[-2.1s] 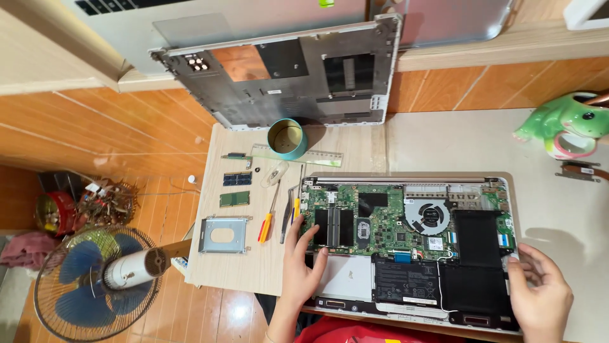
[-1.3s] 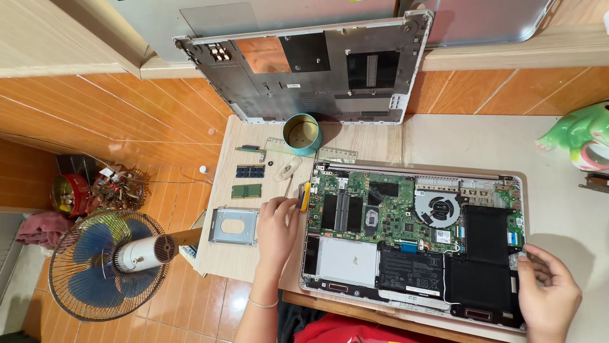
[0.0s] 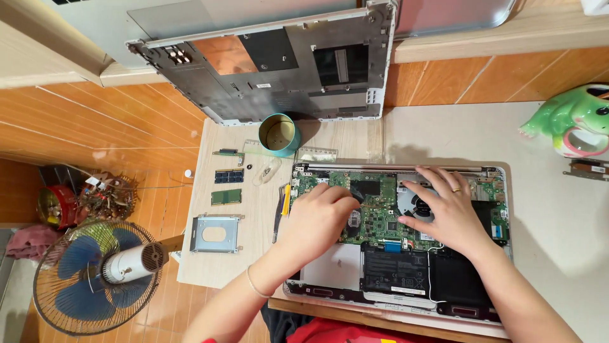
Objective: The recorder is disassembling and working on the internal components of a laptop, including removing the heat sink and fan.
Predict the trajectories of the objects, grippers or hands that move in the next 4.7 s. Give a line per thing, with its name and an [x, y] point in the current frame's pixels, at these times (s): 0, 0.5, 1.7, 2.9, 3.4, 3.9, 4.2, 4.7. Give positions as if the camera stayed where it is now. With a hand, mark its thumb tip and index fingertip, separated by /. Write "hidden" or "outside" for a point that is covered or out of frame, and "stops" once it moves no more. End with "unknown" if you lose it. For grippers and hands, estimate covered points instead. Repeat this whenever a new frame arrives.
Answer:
left hand: [343, 212]/[351, 203] [355, 213]/[366, 204] [413, 209]/[411, 199] [401, 215]/[403, 200] [407, 212]/[407, 206] [400, 210]/[400, 199] [400, 210]/[398, 203] [396, 206]/[394, 198]
right hand: [401, 221]/[405, 184] [406, 223]/[411, 188] [417, 223]/[417, 194] [413, 222]/[413, 190] [416, 223]/[414, 190] [410, 220]/[410, 190] stops

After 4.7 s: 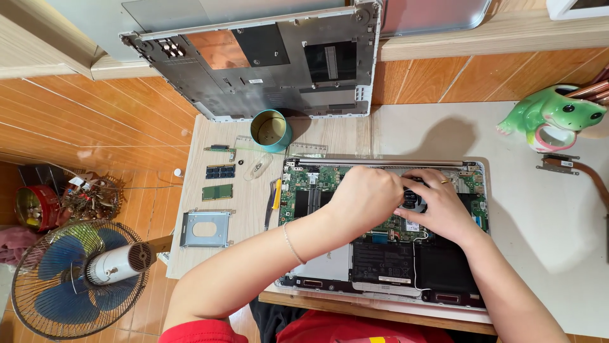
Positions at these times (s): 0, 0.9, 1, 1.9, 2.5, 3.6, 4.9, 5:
red and yellow screwdriver: hidden [350, 193] [346, 192] [242, 165] [289, 178] hidden hidden hidden
left hand: [385, 198]/[383, 191] [357, 180]/[337, 188] [350, 179]/[332, 188] [242, 173]/[238, 167] [284, 180]/[284, 171] [422, 178]/[419, 175] [468, 185]/[470, 183] [470, 187]/[475, 178]
right hand: [397, 213]/[399, 182] [395, 215]/[396, 182] [395, 215]/[396, 182] [398, 203]/[398, 182] [423, 184]/[422, 171] [445, 192]/[443, 182] [442, 187]/[448, 178] [444, 190]/[450, 178]

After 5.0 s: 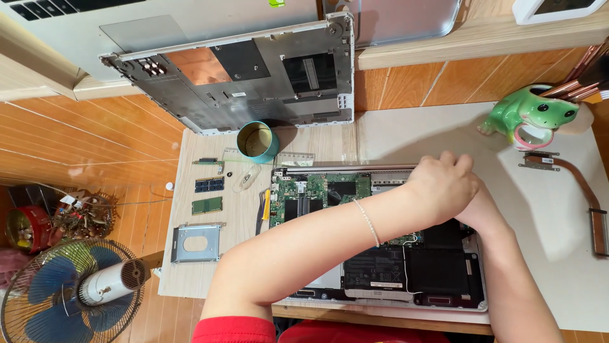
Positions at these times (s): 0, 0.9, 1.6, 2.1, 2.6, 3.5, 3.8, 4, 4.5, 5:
red and yellow screwdriver: hidden hidden hidden hidden hidden [247, 240] [246, 232] [246, 228] stops
metal tweezers: [260, 213] [260, 213] [260, 213] [260, 213] [260, 213] [260, 213] [260, 213] [260, 213] [254, 210] [288, 222]
left hand: [459, 192]/[463, 183] [457, 191]/[457, 185] [457, 188]/[457, 183] [454, 187]/[453, 187] [443, 182]/[441, 188] [245, 249]/[241, 246] [245, 240]/[240, 238] [249, 234]/[239, 228] [256, 222]/[249, 224] [272, 222]/[269, 213]
right hand: [435, 194]/[441, 182] [435, 191]/[443, 173] [435, 192]/[441, 183] [432, 195]/[439, 175] [430, 192]/[437, 186] [423, 192]/[422, 186] [423, 193]/[421, 187] [421, 192]/[420, 186] [423, 186]/[423, 181] [430, 183]/[430, 178]

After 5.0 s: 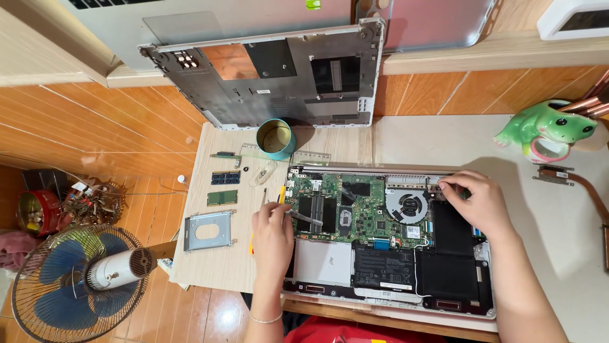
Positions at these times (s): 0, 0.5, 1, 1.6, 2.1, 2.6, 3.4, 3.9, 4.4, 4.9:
metal tweezers: [301, 216] [330, 215] [419, 184] [408, 187] [419, 187] [428, 186] [417, 183] [278, 152] [238, 150] [267, 198]
left hand: [286, 215]/[283, 207] [317, 213]/[322, 203] [427, 192]/[425, 185] [433, 181]/[419, 185] [436, 193]/[433, 185] [437, 193]/[432, 184] [429, 188]/[426, 183] [304, 150]/[305, 147] [259, 138]/[257, 135] [258, 222]/[272, 203]
right hand: [444, 185]/[444, 180] [446, 185]/[447, 178] [452, 192]/[444, 188] [434, 204]/[440, 199] [455, 179]/[454, 184] [447, 191]/[445, 190] [447, 190]/[443, 189] [445, 190]/[440, 188] [442, 190]/[439, 188] [440, 190]/[436, 187]

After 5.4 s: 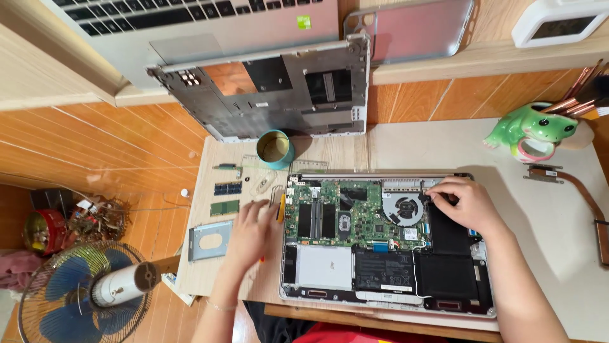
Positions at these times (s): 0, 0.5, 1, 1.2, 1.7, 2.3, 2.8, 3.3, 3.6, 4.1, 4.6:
left hand: [264, 226]/[275, 204] [328, 245]/[334, 232] [368, 204]/[369, 200] [382, 196]/[378, 197] [384, 189]/[381, 192] [385, 184]/[384, 189] [386, 185]/[383, 198] [385, 185]/[378, 197] [390, 189]/[387, 197] [389, 187]/[383, 198] [369, 181]/[372, 181]
right hand: [433, 196]/[430, 193] [429, 198]/[430, 191] [430, 193]/[434, 191] [429, 192]/[432, 189] [425, 192]/[425, 180] [423, 190]/[424, 174] [424, 190]/[424, 177] [424, 189]/[423, 184] [424, 190]/[423, 185] [422, 189]/[423, 184] [419, 190]/[421, 188]

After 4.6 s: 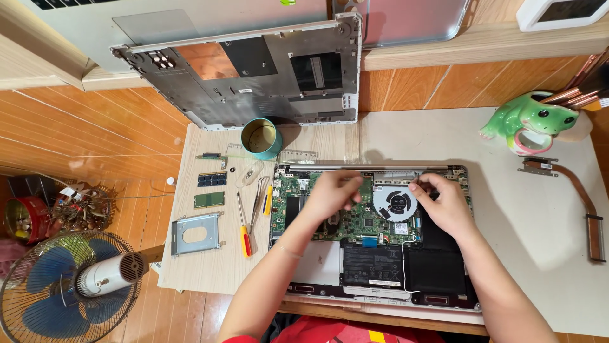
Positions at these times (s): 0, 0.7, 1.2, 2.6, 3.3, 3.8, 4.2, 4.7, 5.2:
yellow-handled screwdriver: [270, 187] [270, 187] [270, 187] [338, 237] [360, 236] [346, 240] [254, 225] stops
left hand: [359, 179]/[363, 178] [250, 237]/[239, 227] [236, 230]/[230, 218] [337, 246]/[337, 232] [360, 250]/[355, 228] [347, 246]/[343, 236] [254, 229]/[249, 224] [331, 230]/[331, 213] [410, 205]/[421, 183]
right hand: [411, 188]/[414, 185] [384, 216]/[393, 181] [384, 225]/[387, 180] [386, 223]/[385, 184] [386, 223]/[385, 185] [390, 210]/[388, 189] [415, 187]/[416, 174] [428, 195]/[426, 182] [429, 196]/[433, 188]

